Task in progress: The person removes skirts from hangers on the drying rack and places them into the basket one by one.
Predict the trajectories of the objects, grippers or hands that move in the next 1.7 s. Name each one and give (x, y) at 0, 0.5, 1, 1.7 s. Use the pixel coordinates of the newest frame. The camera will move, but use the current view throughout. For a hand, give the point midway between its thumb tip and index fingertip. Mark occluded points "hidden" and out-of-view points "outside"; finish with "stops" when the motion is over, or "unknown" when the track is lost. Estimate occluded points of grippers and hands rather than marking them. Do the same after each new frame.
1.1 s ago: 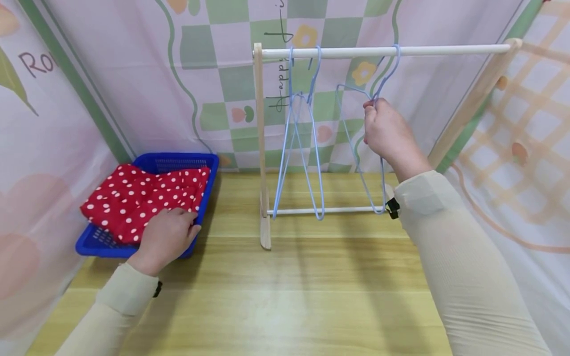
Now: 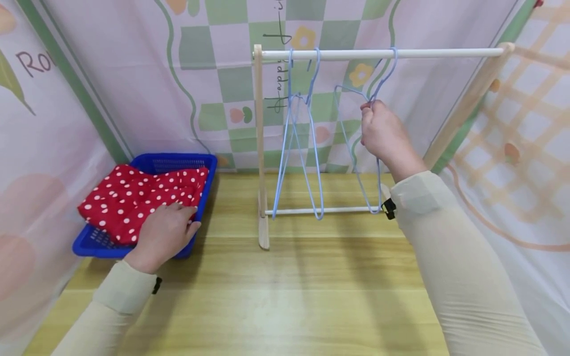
left hand: (210, 218) (215, 213) (216, 213) (223, 198)
right hand: (376, 105) (375, 110) (379, 105) (392, 111)

